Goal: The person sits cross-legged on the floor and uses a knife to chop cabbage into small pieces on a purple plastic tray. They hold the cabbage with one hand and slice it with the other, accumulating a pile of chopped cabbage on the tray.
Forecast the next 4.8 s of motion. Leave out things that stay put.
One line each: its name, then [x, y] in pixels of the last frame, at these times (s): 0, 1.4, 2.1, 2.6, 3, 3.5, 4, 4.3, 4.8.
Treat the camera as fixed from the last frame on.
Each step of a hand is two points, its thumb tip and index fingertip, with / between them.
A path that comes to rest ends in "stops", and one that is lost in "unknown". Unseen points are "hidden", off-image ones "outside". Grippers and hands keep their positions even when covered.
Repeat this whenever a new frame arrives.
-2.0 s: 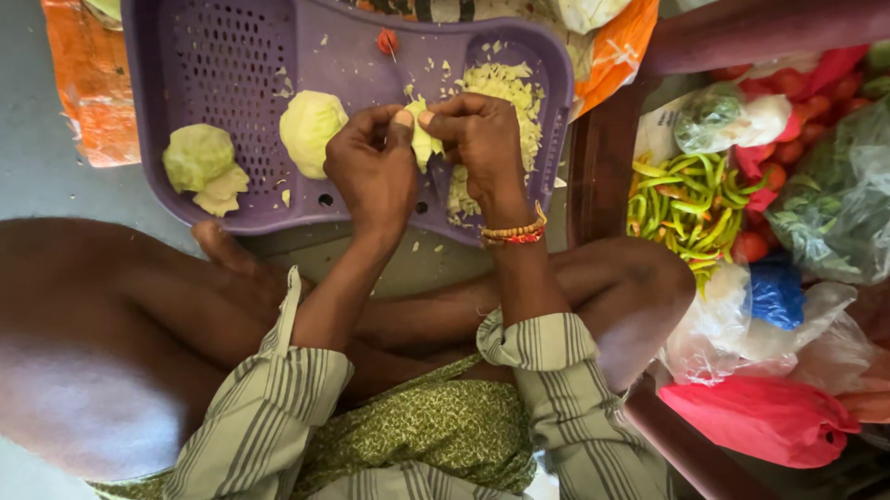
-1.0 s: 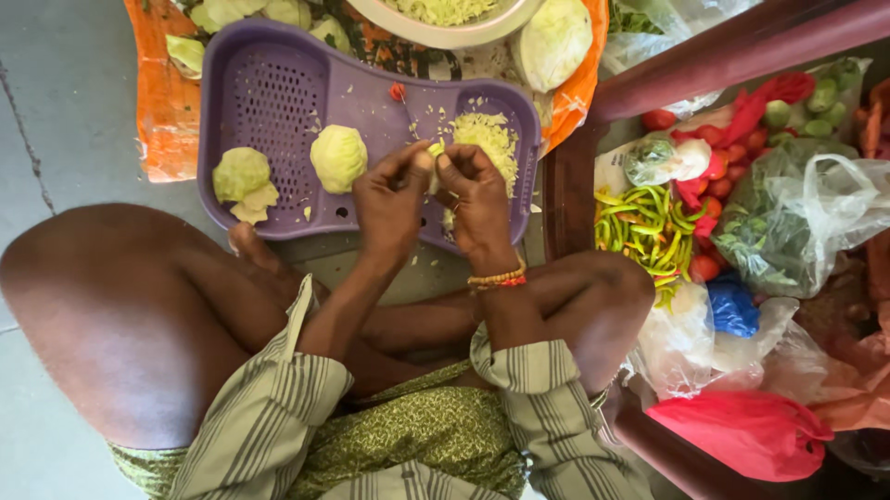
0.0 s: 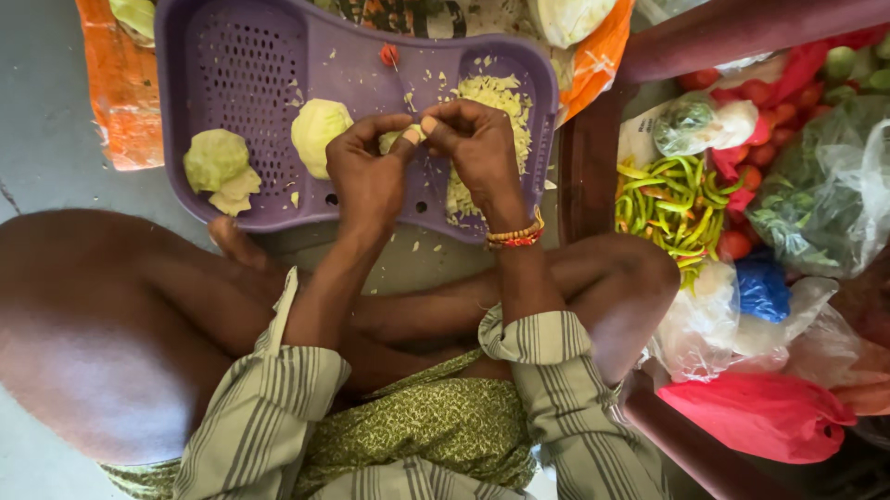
small cabbage leaf piece: [403, 137] [424, 147] [425, 145] [431, 144] stops
left hand: [416, 135]/[409, 121] [415, 145]/[415, 131] [416, 140]/[414, 131] [417, 144]/[412, 130] [425, 146]/[426, 128] [411, 143]/[410, 126] [418, 145]/[413, 119] [414, 139]/[410, 116] [422, 134]/[409, 103]
right hand: [426, 124]/[426, 118] [431, 145]/[429, 136] [427, 147]/[426, 131] [445, 142]/[445, 127] [434, 147]/[435, 129] [440, 143]/[436, 131] [432, 145]/[433, 127] stops

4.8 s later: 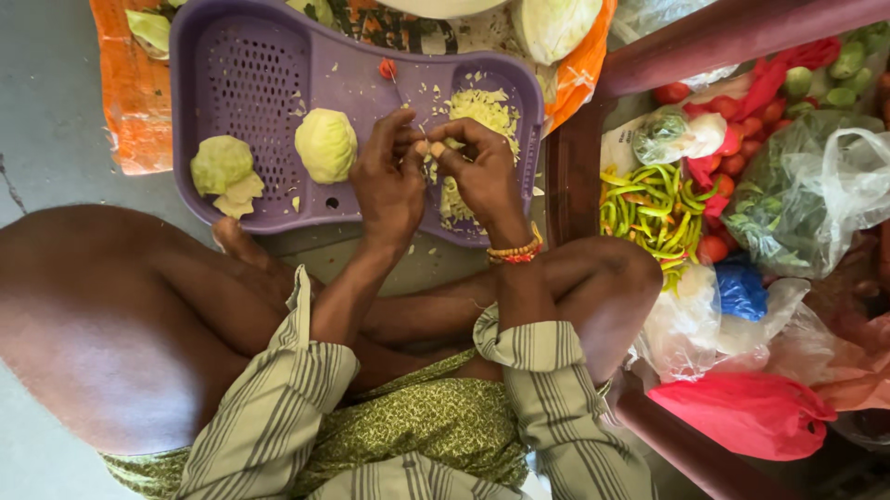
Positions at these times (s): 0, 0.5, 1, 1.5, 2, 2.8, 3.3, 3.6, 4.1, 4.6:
pale green cabbage chunk: [325, 144] [325, 144] [325, 144] [325, 144] [325, 144] [325, 144] [325, 144] [325, 144] [325, 144] [393, 143]
knife with red pivot tip: [405, 106] [405, 106] [405, 106] [405, 106] [405, 106] [406, 134] [404, 122] [400, 118] [405, 140] [422, 139]
left hand: [422, 145]/[409, 115] [410, 143]/[409, 118] [409, 148]/[410, 126] [463, 167]/[493, 124] [326, 112]/[310, 82] [418, 194]/[409, 197] [441, 181]/[436, 179] [433, 177]/[417, 179] [309, 150]/[298, 100] [400, 164]/[377, 115]
right hand: [429, 149]/[431, 138] [434, 142]/[431, 130] [426, 146]/[431, 148] [519, 164]/[502, 132] [451, 182]/[440, 159] [442, 178]/[445, 162] [407, 181]/[402, 153] [419, 152]/[419, 109] [430, 187]/[441, 178] [448, 177]/[454, 175]

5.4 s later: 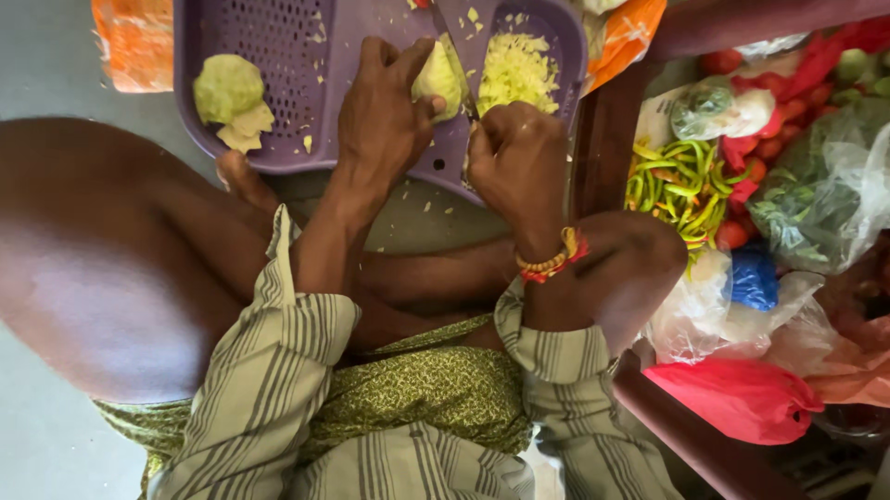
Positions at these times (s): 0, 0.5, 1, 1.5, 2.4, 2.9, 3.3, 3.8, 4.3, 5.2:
pale green cabbage chunk: [435, 79] [442, 84] [429, 83] [387, 45] stops
knife with red pivot tip: [460, 78] [460, 95] [448, 93] [446, 85] [484, 77] [482, 77] [461, 92] [447, 93] [435, 90] [432, 81]
thin cabbage slice: hidden hidden hidden [455, 83] [455, 87] [440, 99] [426, 103] [436, 113] [432, 105] [431, 99]
left hand: [435, 104]/[426, 43] [443, 123]/[444, 41] [425, 132]/[431, 54] [392, 91]/outside [468, 120]/[439, 72] [428, 114]/[416, 110] [425, 107]/[404, 114] [433, 118]/[420, 127] [433, 125]/[418, 131] [431, 129]/[411, 130]
right hand: [480, 125]/[486, 133] [463, 141]/[469, 152] [461, 144]/[465, 148] [458, 146]/[463, 152] [512, 117]/[519, 127] [511, 120]/[518, 128] [484, 139]/[483, 145] [462, 149]/[464, 156] [448, 148]/[451, 161] [439, 155]/[444, 165]

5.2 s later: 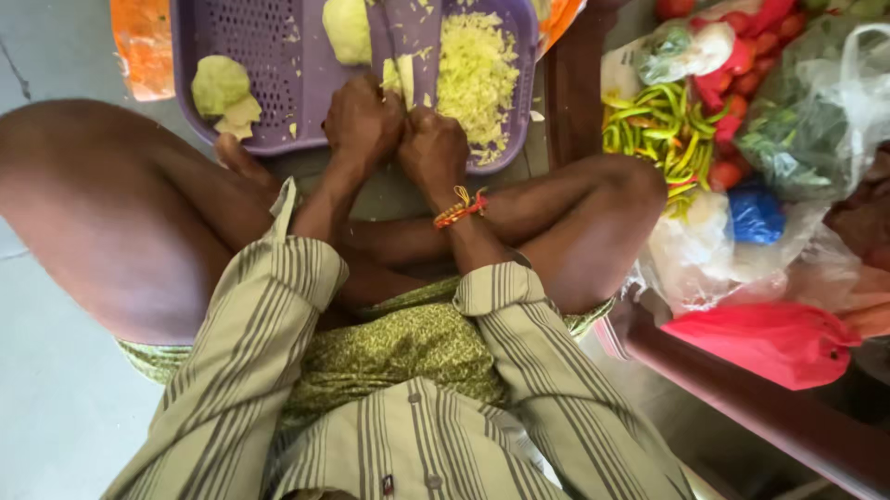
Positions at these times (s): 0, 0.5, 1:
thin cabbage slice: [395, 79] [393, 89] [377, 81]
left hand: [397, 103]/[382, 111] [389, 98]/[374, 100] [377, 90]/[366, 87]

